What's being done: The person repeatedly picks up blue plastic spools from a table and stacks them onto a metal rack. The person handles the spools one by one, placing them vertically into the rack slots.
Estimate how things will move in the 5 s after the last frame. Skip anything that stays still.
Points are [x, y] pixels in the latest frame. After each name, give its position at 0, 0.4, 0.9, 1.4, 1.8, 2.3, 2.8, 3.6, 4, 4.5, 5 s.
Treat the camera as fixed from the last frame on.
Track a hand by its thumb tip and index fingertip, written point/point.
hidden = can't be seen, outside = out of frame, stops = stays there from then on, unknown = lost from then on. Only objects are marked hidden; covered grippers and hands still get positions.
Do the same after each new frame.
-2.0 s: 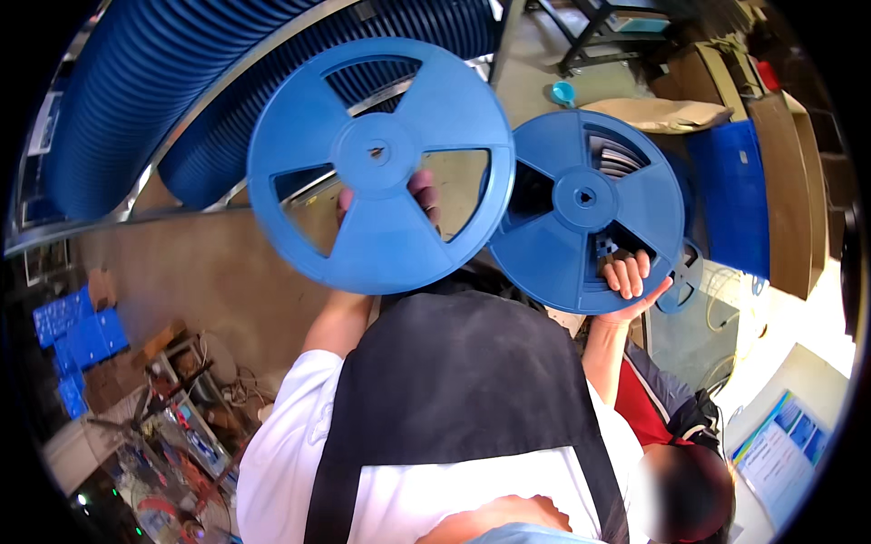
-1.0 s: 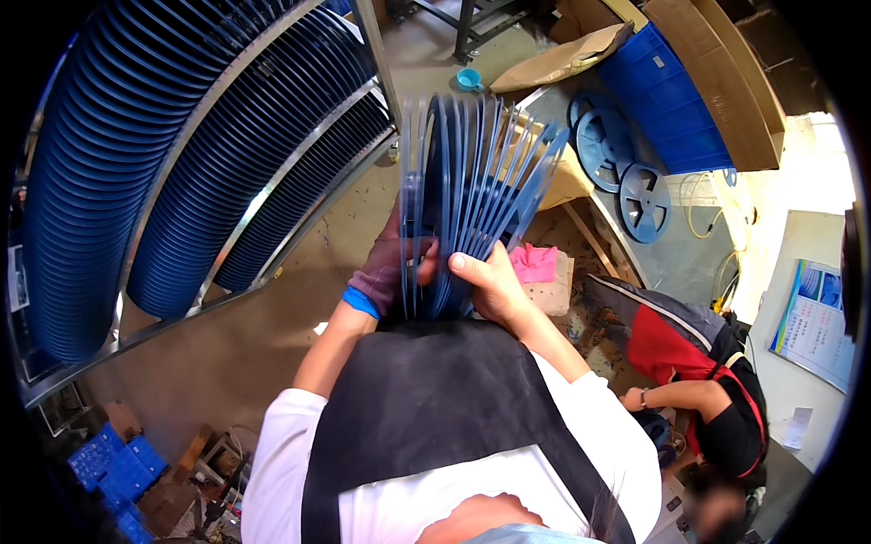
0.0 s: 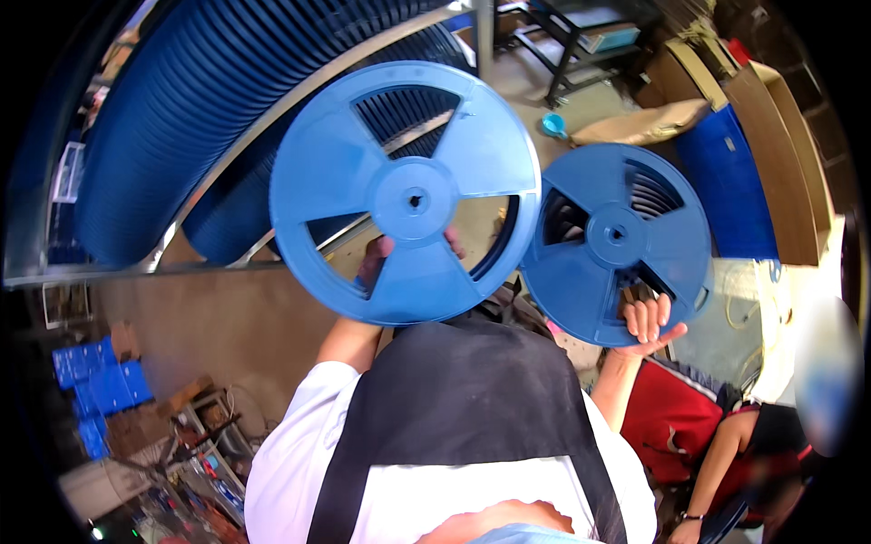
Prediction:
small bunch of blue plastic spools: [411, 197] [403, 193] [493, 238] [647, 152] [475, 121] [451, 171] [449, 193] [473, 173] [444, 164] [530, 186] [532, 204]
thick stack of blue plastic spools: [616, 239] [608, 235] [607, 327] [624, 331] [638, 243] [602, 202] [583, 230] [639, 239] [638, 240] [636, 233] [618, 220]
left hand: [387, 238]/[445, 214] [388, 233]/[442, 204] [489, 250]/[478, 225] [646, 162]/[632, 129] [462, 133]/[490, 149] [476, 204]/[471, 187] [438, 218]/[478, 214] [451, 200]/[501, 197] [456, 204]/[481, 190] [514, 225]/[508, 183] [564, 252]/[557, 218]
right hand: [687, 325]/[663, 321] [683, 306]/[660, 303] [615, 349]/[595, 346] [619, 362]/[601, 353] [689, 347]/[665, 336] [690, 275]/[658, 277] [615, 237]/[590, 234] [704, 331]/[681, 319] [698, 339]/[675, 331] [703, 326]/[679, 319] [567, 265]/[561, 247]

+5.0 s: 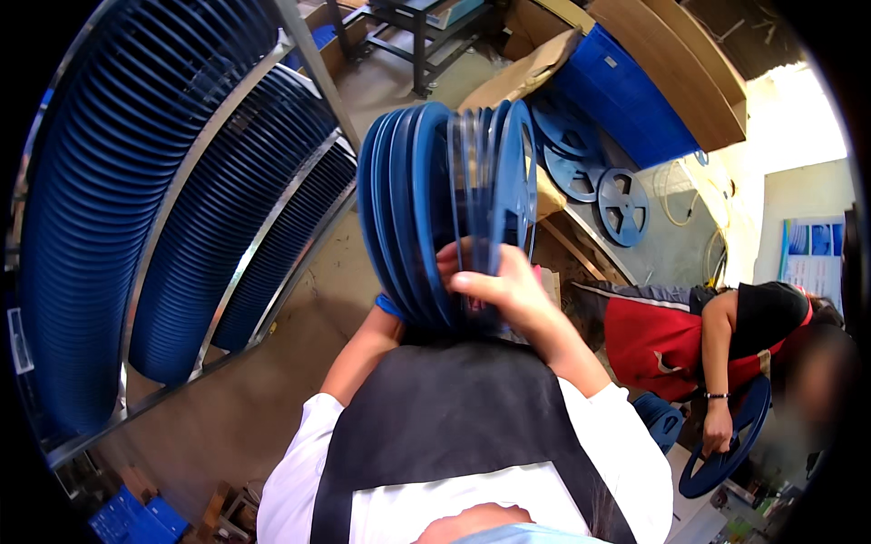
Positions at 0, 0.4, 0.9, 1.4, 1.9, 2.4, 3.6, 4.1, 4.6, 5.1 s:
small bunch of blue plastic spools: [411, 218] [313, 210] [172, 305] hidden hidden hidden hidden hidden hidden hidden
thick stack of blue plastic spools: [495, 204] [545, 229] [510, 209] [494, 185] [456, 169] [410, 180] [388, 179] [420, 178] [415, 195] [431, 196]
left hand: [460, 253]/[445, 219] [312, 266]/[361, 203] [209, 364]/[215, 256] unknown
right hand: [454, 276]/[449, 254] [566, 191]/[546, 188] [532, 178]/[512, 178] [490, 168]/[480, 170] [449, 172]/[435, 183] [409, 162]/[402, 176] [388, 163]/[382, 170] [422, 166]/[415, 171] [416, 178]/[410, 182] [429, 176]/[418, 186]

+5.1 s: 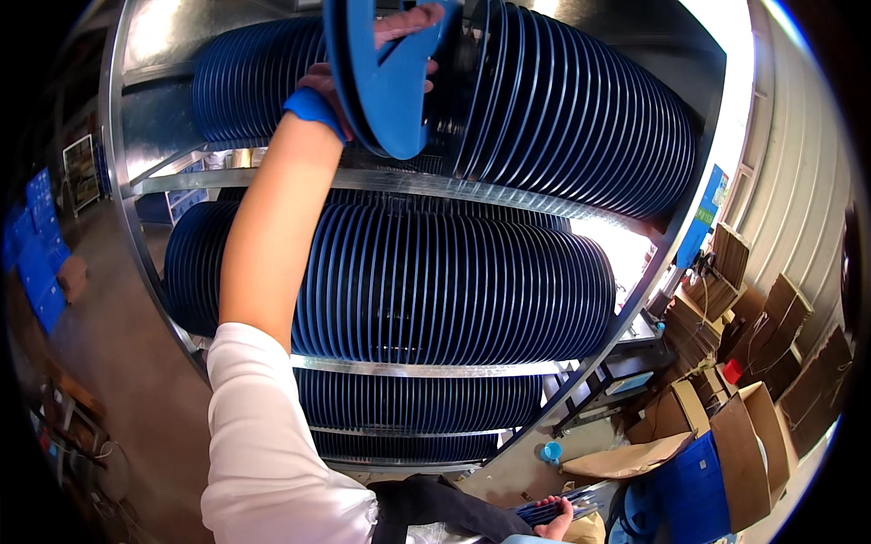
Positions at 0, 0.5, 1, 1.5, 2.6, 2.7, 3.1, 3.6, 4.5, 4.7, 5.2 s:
small bunch of blue plastic spools: [385, 57] [466, 86] hidden hidden hidden hidden hidden hidden hidden hidden hidden
thick stack of blue plastic spools: [555, 510] [545, 508] [544, 522] outside outside outside outside outside outside outside outside
left hand: [424, 14]/[435, 27] [466, 57]/[476, 81] [410, 107]/[410, 68] [535, 507]/[556, 484] outside outside/[549, 534] [470, 510]/[452, 498] [523, 516]/[523, 504] outside/[523, 530] outside [514, 504]/[530, 531]
right hand: [564, 498]/[553, 500] [556, 497]/[549, 498] [577, 527]/[555, 531] outside outside outside outside outside outside outside outside

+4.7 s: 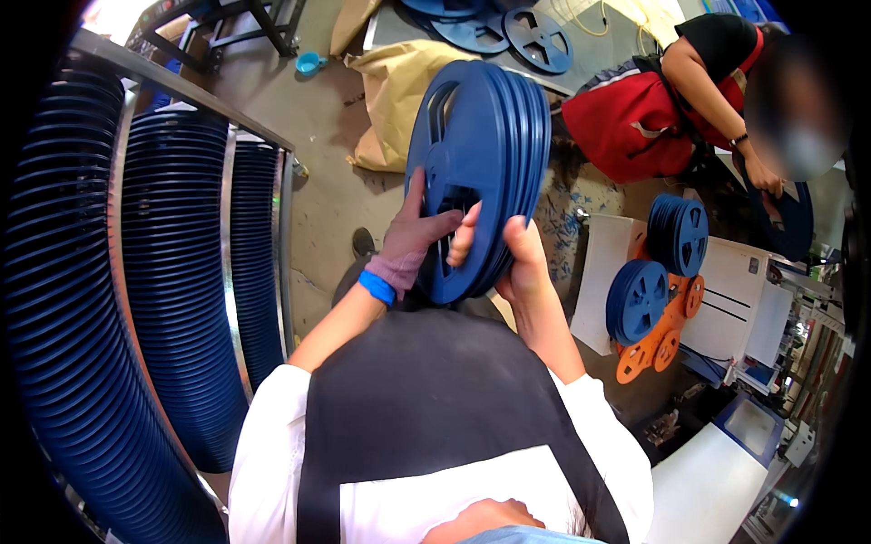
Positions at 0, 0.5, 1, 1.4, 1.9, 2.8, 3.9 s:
thick stack of blue plastic spools: [476, 180] [525, 204] [543, 172] [530, 167] [520, 175] [508, 154] [536, 236]
blue plastic spool: hidden [319, 185] [282, 179] [262, 178] [266, 182] [302, 171] [346, 173]
left hand: [455, 213]/[422, 173] [292, 220]/[357, 190] [251, 230]/[325, 183] [248, 219]/[304, 173] [262, 221]/[316, 187] [330, 194]/[332, 177] [331, 213]/[390, 189]
right hand: [523, 214]/[471, 216] [596, 217]/[564, 207] [642, 256]/[617, 227] [633, 250]/[611, 224] [633, 249]/[609, 228] [628, 228]/[595, 200] [563, 224]/[549, 231]

